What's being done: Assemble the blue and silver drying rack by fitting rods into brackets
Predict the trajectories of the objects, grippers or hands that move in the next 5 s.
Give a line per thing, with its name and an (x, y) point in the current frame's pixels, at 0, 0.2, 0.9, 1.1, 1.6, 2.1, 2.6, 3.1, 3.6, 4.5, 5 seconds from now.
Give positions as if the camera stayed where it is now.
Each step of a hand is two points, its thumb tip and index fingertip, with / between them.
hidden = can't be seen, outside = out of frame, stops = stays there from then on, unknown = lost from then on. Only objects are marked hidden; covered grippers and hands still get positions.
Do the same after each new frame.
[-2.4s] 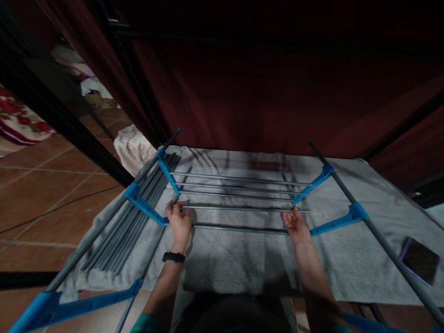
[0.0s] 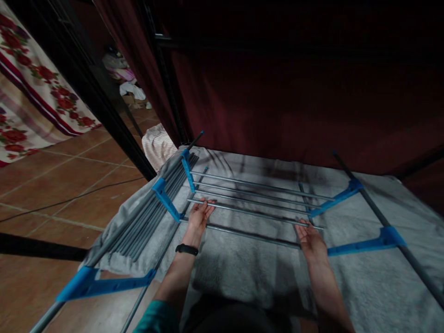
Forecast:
silver metal rod: (251, 213) (251, 212) (250, 212) (250, 211) (250, 213) (249, 213) (248, 213) (242, 210) (247, 209) (239, 198) (218, 187)
left hand: (208, 202)/(205, 200) (209, 203)/(206, 200) (212, 205)/(209, 202) (212, 204)/(208, 202) (212, 205)/(208, 203) (213, 205)/(208, 203) (217, 206)/(215, 203) (217, 202)/(213, 201) (217, 201)/(213, 198) (232, 192)/(227, 188) (237, 194)/(230, 187)
right hand: (306, 226)/(308, 225) (305, 224)/(308, 225) (307, 222)/(308, 227) (307, 221)/(309, 227) (311, 223)/(307, 224) (312, 222)/(308, 225) (312, 226)/(308, 224) (310, 223)/(309, 225) (312, 226)/(316, 226) (307, 227)/(309, 227) (277, 225)/(278, 221)

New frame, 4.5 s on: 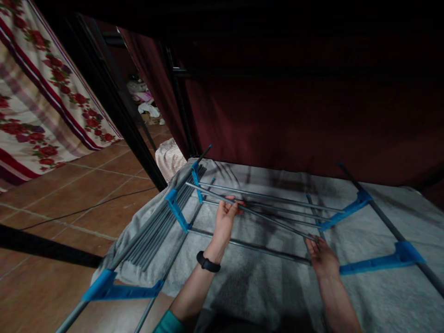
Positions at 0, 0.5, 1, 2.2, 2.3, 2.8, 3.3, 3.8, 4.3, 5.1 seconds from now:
silver metal rod: (246, 209) (226, 197) (217, 190) (290, 189) (281, 196) (254, 222) stops
left hand: (239, 203)/(234, 199) (244, 204)/(237, 198) (247, 211)/(242, 205) (227, 216)/(233, 212) (225, 217)/(231, 213) (218, 227)/(229, 220) (219, 225)/(227, 220) (217, 220)/(220, 216) (211, 215)/(208, 210) unknown
right hand: (318, 241)/(321, 241) (285, 238)/(287, 233) (270, 237)/(266, 233) (284, 236)/(280, 231) (285, 235)/(282, 230) (302, 233)/(303, 230) (314, 232)/(318, 235) (316, 231)/(320, 239) (319, 231)/(322, 241) (318, 230)/(317, 235)

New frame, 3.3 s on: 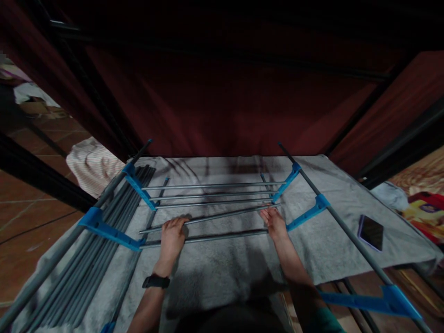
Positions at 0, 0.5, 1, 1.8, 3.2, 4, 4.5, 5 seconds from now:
left hand: (179, 230)/(189, 222) (176, 225)/(179, 220) (167, 222)/(163, 218) unknown

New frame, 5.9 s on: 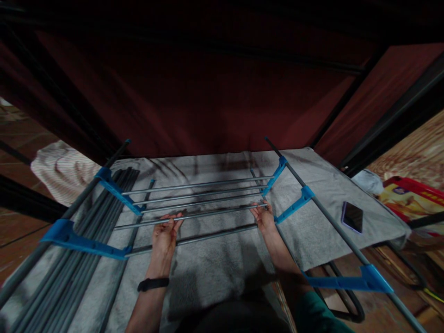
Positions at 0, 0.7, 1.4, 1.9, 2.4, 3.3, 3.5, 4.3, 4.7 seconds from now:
silver metal rod: (201, 215) (206, 213) (213, 213) (212, 213) (210, 213) (182, 209) (176, 209) (148, 208) (141, 204)
left hand: (174, 218)/(169, 219) (183, 218)/(178, 215) (177, 218)/(172, 216) (146, 219)/(147, 217) (161, 218)/(159, 216) (154, 209)/(149, 203) (166, 209)/(159, 204) (186, 213)/(180, 206) (192, 214)/(188, 208)
right hand: (257, 204)/(264, 203) (247, 206)/(252, 206) (246, 208)/(251, 209) (250, 209)/(254, 209) (249, 209)/(252, 209) (253, 208)/(258, 206) (248, 210)/(252, 206) (230, 219)/(228, 215) (225, 223)/(223, 217)

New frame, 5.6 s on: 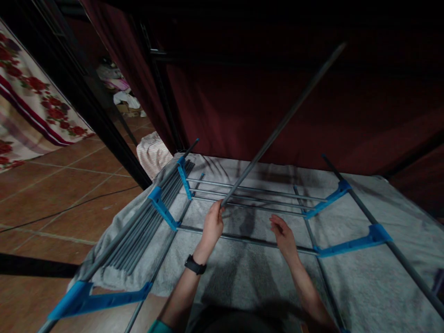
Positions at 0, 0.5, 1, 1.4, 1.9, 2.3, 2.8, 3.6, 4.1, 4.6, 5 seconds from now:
silver metal rod: (262, 153) (249, 206) (248, 215) (250, 217) (251, 220) (252, 220) (249, 222) (243, 215) (241, 210) (236, 205) (232, 204)
left hand: (221, 212)/(226, 203) (208, 221)/(219, 210) (207, 224)/(217, 215) (204, 218)/(207, 212) (198, 209)/(190, 206) (198, 208)/(189, 207) (197, 207)/(192, 209) (213, 205)/(206, 203) (220, 200)/(212, 196) (222, 198)/(215, 194) (223, 197)/(214, 191)
right hand: (272, 224)/(270, 220) (282, 220)/(283, 211) (299, 216)/(297, 211) (303, 220)/(304, 224) (304, 227)/(308, 232) (301, 228)/(306, 232) (304, 230)/(317, 235) (305, 235)/(316, 233) (306, 236)/(314, 234) (302, 234)/(306, 232) (299, 233)/(303, 232)

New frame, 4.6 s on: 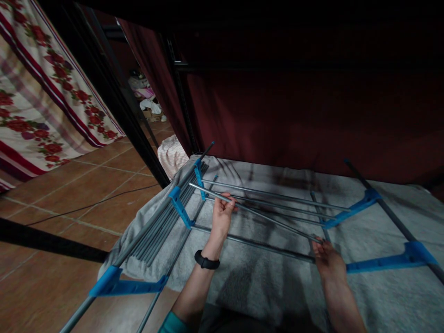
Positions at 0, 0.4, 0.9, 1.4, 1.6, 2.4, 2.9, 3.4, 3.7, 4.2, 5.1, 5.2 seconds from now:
silver metal rod: (250, 208) (246, 207) (238, 202) (226, 198) (220, 195) (208, 187) (214, 183) (224, 171) (251, 165) (317, 174) (262, 211) (257, 213)
left hand: (237, 200)/(229, 196) (237, 199)/(228, 192) (241, 201)/(231, 193) (246, 205)/(235, 194) (247, 207)/(239, 197) (254, 215)/(251, 206) (252, 217)/(251, 208) (251, 214)/(251, 203) (253, 216)/(254, 207) (249, 216)/(258, 205) (224, 216)/(234, 208) (222, 217)/(231, 210)
right hand: (321, 244)/(325, 243) (316, 243)/(321, 242) (305, 238)/(311, 238) (293, 233)/(295, 229) (285, 231)/(285, 228) (270, 233)/(267, 225) (270, 234)/(265, 227) (270, 234)/(266, 228) unknown

